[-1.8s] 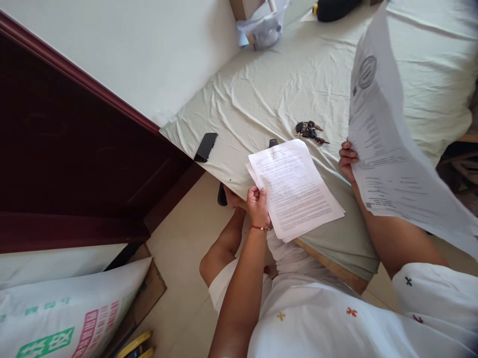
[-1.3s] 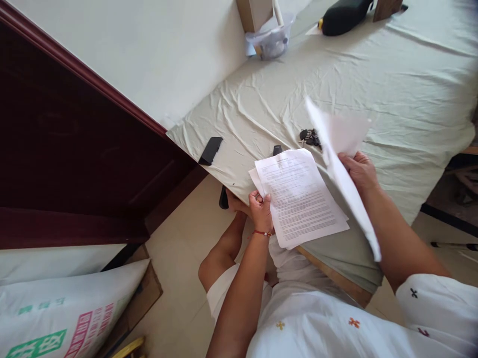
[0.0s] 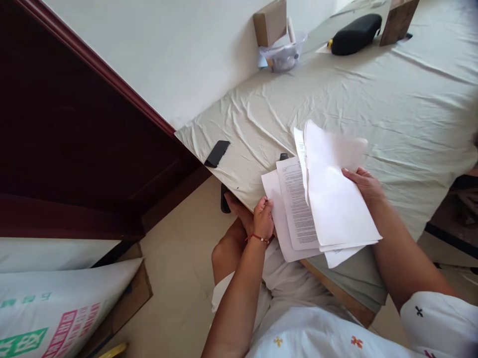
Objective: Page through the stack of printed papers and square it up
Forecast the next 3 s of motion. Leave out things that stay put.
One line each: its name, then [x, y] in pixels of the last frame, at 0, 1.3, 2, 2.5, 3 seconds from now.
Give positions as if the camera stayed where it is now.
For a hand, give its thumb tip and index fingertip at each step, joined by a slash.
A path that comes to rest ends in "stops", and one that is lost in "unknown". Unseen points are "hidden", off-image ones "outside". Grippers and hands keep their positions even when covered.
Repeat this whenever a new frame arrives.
stack of printed papers: [293, 211] [290, 214] [303, 208] stops
loose sheets with blank top page: [338, 189] [326, 188] [352, 181] [314, 192] [313, 194]
right hand: [340, 172]/[341, 166] [338, 170]/[340, 166] [349, 165]/[349, 164] [326, 176]/[329, 178] [324, 178]/[327, 180]

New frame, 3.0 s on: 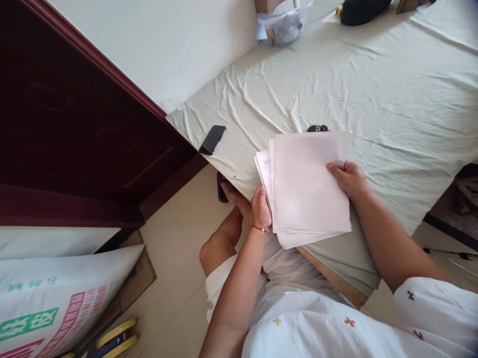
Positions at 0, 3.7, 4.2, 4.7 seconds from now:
left hand: [264, 185]/[269, 189] [272, 192]/[268, 180] [271, 189]/[255, 178] [267, 188]/[266, 180]

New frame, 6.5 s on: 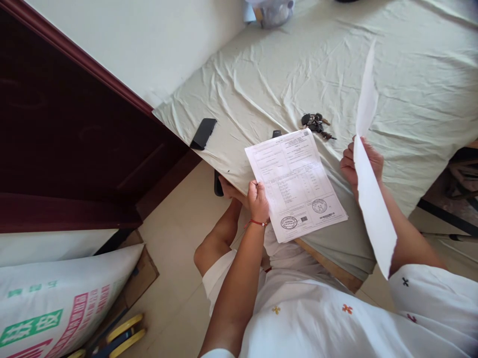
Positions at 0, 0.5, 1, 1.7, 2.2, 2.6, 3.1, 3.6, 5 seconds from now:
loose sheets with blank top page: hidden [410, 160] [410, 156] [414, 146] [338, 169] [300, 180] [298, 181] [297, 180] [298, 191]

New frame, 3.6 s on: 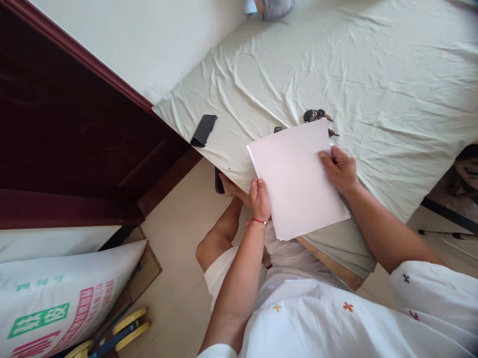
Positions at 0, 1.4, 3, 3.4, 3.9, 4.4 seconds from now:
stack of printed papers: [298, 179] [300, 189] [306, 199] [307, 200] [314, 211] [307, 212]
loose sheets with blank top page: [299, 178] [300, 189] [306, 199] [307, 200] [314, 211] [307, 212]
left hand: [260, 178]/[264, 186] [263, 178]/[266, 188] [264, 179]/[268, 189] [267, 179]/[270, 188] [262, 174]/[270, 178] [259, 176]/[266, 186]
right hand: [321, 155]/[333, 164] [272, 140]/[265, 140] [256, 158]/[258, 162] [253, 157]/[260, 164] [258, 162]/[268, 168] [295, 155]/[291, 162]

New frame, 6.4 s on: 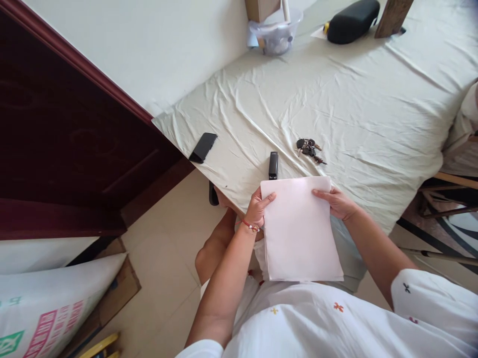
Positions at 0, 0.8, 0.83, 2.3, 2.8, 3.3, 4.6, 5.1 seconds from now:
stack of printed papers: [301, 229] [300, 229] [300, 229] [298, 224] [300, 224] [309, 236] [286, 192] [288, 195]
loose sheets with blank top page: [301, 229] [300, 229] [300, 229] [298, 224] [300, 224] [309, 236] [286, 192] [291, 190]
left hand: [278, 193]/[274, 186] [278, 185]/[279, 187] [278, 185]/[279, 187] [263, 179]/[267, 175] [266, 183]/[278, 174] [269, 179]/[275, 170] [261, 201]/[262, 203] [257, 200]/[261, 201]

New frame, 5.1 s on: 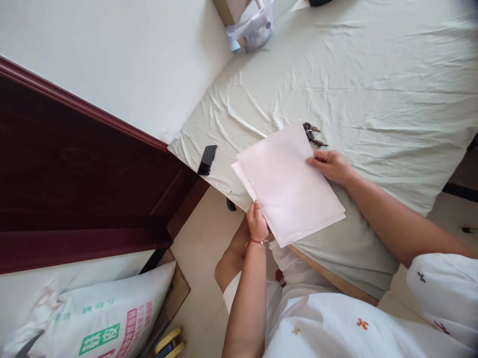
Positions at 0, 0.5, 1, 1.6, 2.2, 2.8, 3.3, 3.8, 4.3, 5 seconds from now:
stack of printed papers: [288, 189] [284, 196] [286, 192] [289, 191] [291, 191] [277, 192] [287, 190] [289, 190] [293, 193] [297, 191]
loose sheets with blank top page: [291, 183] [313, 146] [320, 150] [298, 179] [299, 184] [320, 147] [313, 157] [307, 166] [302, 174] [302, 180]
right hand: [303, 162]/[316, 168] [329, 140]/[332, 142] [328, 141]/[327, 140] [308, 162]/[322, 162] [305, 165]/[314, 166] [326, 143]/[328, 142] unknown

